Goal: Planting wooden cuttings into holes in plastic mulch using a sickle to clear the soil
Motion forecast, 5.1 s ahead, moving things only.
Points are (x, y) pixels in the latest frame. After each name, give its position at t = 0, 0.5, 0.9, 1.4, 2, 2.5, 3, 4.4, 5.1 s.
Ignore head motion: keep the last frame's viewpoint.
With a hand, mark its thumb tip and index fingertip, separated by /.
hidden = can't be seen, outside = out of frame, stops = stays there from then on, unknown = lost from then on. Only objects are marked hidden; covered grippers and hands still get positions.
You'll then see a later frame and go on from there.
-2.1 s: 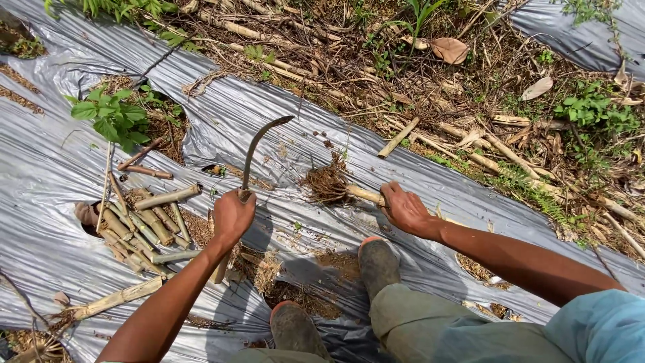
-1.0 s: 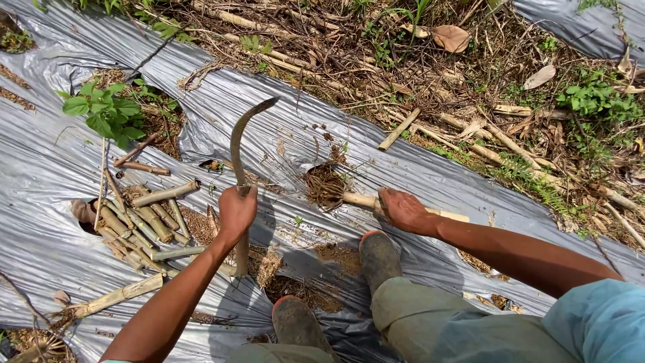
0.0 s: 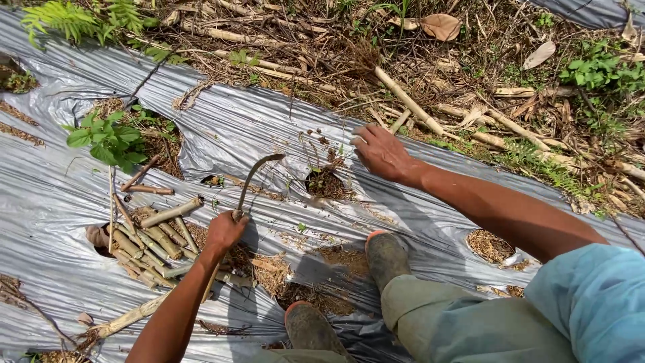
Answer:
sickle with wooden handle: (241, 204) (245, 217) (247, 219) (247, 219) (246, 222) (260, 229) (254, 226) (298, 212) (299, 222)
dry corn stalk with root ball: (401, 96) (425, 84) stops
left hand: (252, 223)/(245, 227) (246, 234)/(240, 234) (248, 236)/(241, 233) (248, 238)/(240, 232) (249, 238)/(240, 234) (252, 253)/(249, 246) (253, 241)/(247, 241) (300, 219)/(296, 240) (296, 230)/(289, 256)
right hand: (355, 149)/(354, 143) (333, 180)/(330, 175) (328, 186)/(338, 190) (344, 140)/(342, 147) (343, 185)/(347, 184) (329, 179)/(342, 192) (363, 118)/(364, 99) (356, 219)/(351, 209) (359, 219)/(357, 209)

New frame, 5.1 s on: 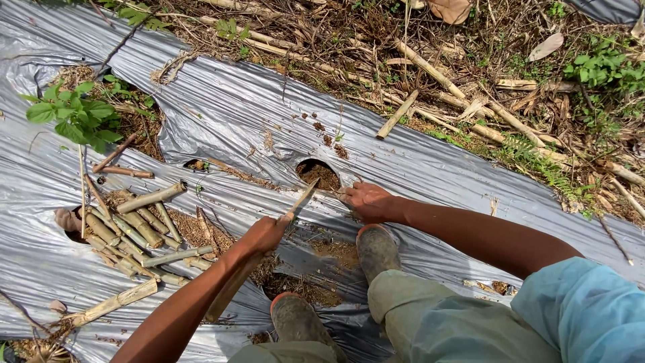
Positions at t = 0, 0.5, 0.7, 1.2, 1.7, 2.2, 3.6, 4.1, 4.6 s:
sickle with wooden handle: (290, 214) (288, 211) (297, 232) (283, 224) (272, 219) (285, 209) (284, 218) (291, 227) (291, 238)
thick pale wooden cutting: (151, 198) (151, 198) (151, 198) (162, 193) (323, 136) (360, 137) (314, 155) (313, 161) (313, 164)
left hand: (287, 222)/(279, 249) (290, 213)/(285, 240) (303, 250)/(297, 249) (280, 239)/(274, 233) (279, 227)/(270, 234) (290, 219)/(279, 236) (290, 225)/(278, 240) (296, 235)/(282, 243) (298, 242)/(290, 262)
right hand: (353, 212)/(352, 202) (322, 180)/(327, 174) (240, 161)/(245, 151) (195, 197)/(200, 193) (334, 142)/(333, 140) (363, 157)/(359, 147) (307, 157)/(306, 152) (307, 167)/(308, 163) (311, 167)/(312, 163)

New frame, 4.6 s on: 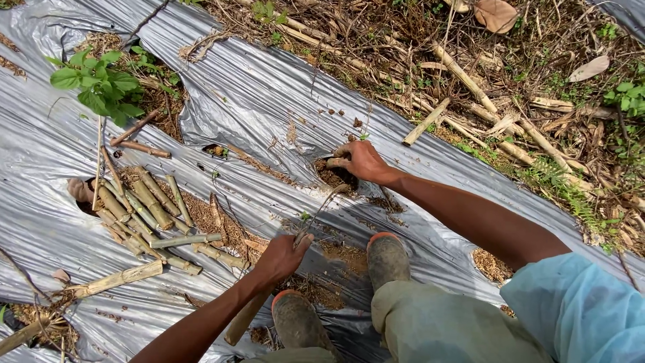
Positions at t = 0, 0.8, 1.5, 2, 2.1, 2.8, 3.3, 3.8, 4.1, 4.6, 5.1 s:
sickle with wooden handle: (302, 234) (294, 227) (286, 215) (287, 231) (276, 218) (312, 228) (292, 220) (279, 226) (275, 211) (281, 195) (280, 198)
left hand: (310, 239)/(299, 259) (305, 233)/(290, 249) (285, 223)/(266, 242) (282, 245)/(272, 241) (278, 229)/(262, 232) (322, 234)/(302, 245) (295, 229)/(283, 236) (280, 239)/(269, 242) (272, 224)/(264, 225) (285, 213)/(277, 220) (275, 210)/(275, 213)
right hand: (331, 165)/(333, 160) (350, 160)/(350, 157) (355, 217)/(351, 208) (360, 215)/(357, 203) (362, 209)/(359, 197) (371, 213)/(370, 188) (372, 213)/(363, 192) (350, 175)/(345, 172) (353, 175)/(351, 177) (353, 185)/(353, 180) (350, 189)/(353, 177)

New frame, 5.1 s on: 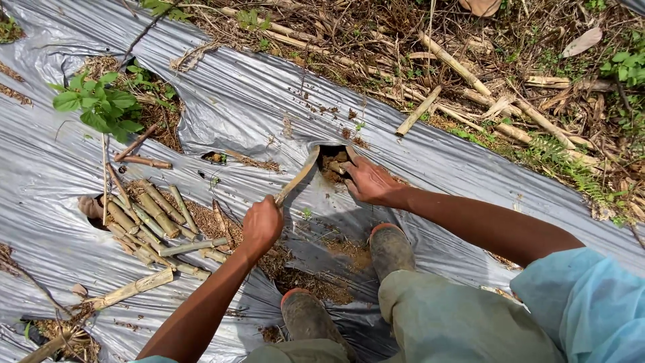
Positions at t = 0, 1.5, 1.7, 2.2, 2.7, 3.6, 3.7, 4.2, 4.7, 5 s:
sickle with wooden handle: (280, 199) (288, 215) (288, 208) (290, 209) (302, 208) (324, 214) (324, 211) (327, 214) stops
left hand: (276, 211)/(277, 214) (293, 221)/(290, 237) (301, 208)/(293, 229) (293, 217)/(287, 235) (308, 212)/(306, 233) (327, 217)/(337, 229) (324, 213)/(335, 229) (327, 218)/(343, 234) (332, 226)/(341, 236) (330, 226)/(339, 229)
right hand: (348, 184)/(350, 172) (335, 176)/(333, 157) (340, 182)/(342, 164) (349, 175)/(350, 168) (339, 180)/(339, 160) (344, 186)/(341, 166) (341, 181)/(342, 162) (353, 160)/(348, 156) (353, 162)/(349, 159) (346, 164)/(350, 148)

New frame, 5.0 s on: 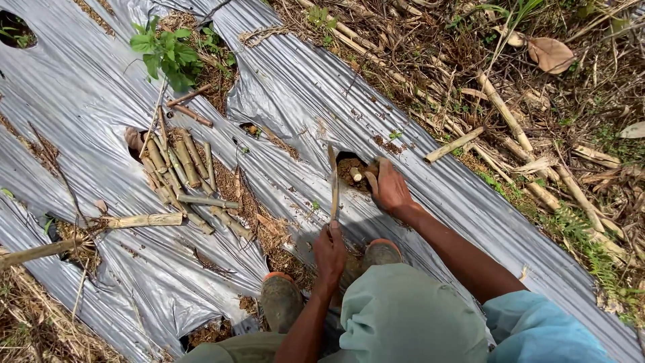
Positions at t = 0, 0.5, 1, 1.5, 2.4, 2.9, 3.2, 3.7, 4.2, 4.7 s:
sickle with wooden handle: (334, 219) (306, 213) (311, 213) (313, 210) (312, 212) (350, 219) (337, 214) (336, 217) (343, 221) (322, 211)
left hand: (332, 225)/(340, 232) (307, 219)/(318, 229) (309, 216)/(315, 225) (314, 216)/(314, 223) (316, 215)/(318, 225) (349, 226)/(347, 234) (336, 221)/(339, 230) (335, 222)/(351, 246) (340, 226)/(345, 247) (328, 223)/(314, 230)
right hand: (366, 174)/(375, 161) (363, 163)/(374, 178) (367, 168)/(374, 176) (350, 168)/(344, 163) (368, 180)/(366, 166) (372, 180)/(367, 168) (359, 190)/(367, 173) (348, 193)/(365, 163) (357, 188)/(365, 174) (366, 185)/(364, 166)

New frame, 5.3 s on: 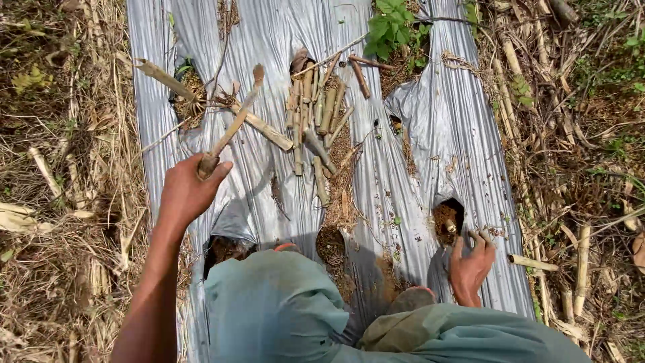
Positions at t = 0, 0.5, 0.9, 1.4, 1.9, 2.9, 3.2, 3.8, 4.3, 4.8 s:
sickle with wooden handle: (214, 154) (194, 185) (212, 188) (241, 186) (248, 198) (233, 140) (224, 154) (221, 166) stops
grey-green wooden cutting: (321, 151) (321, 151) (321, 151) (321, 151) (319, 115) (363, 14) (363, 14) (363, 14) (363, 14) hidden
bunch of wooden cuttings: (315, 106) (315, 106) (315, 106) (315, 106) (315, 106) (319, 103) (314, 101) (316, 102) (323, 106) outside
left hand: (230, 171)/(212, 180) (205, 182)/(210, 193) (221, 190)/(225, 195) (249, 188)/(248, 194) (258, 196)/(254, 204) (245, 144)/(236, 153) (232, 158)/(221, 170) (227, 167)/(217, 176) (233, 172)/(220, 179) (234, 173)/(223, 180)
right hand: (460, 235)/(474, 238) (397, 265)/(395, 255) (341, 217)/(343, 221) (318, 182)/(326, 168) (312, 114)/(315, 108) (315, 85)/(348, 79) (285, 91)/(323, 78) (288, 106)/(318, 83) (311, 110)/(329, 93) outside

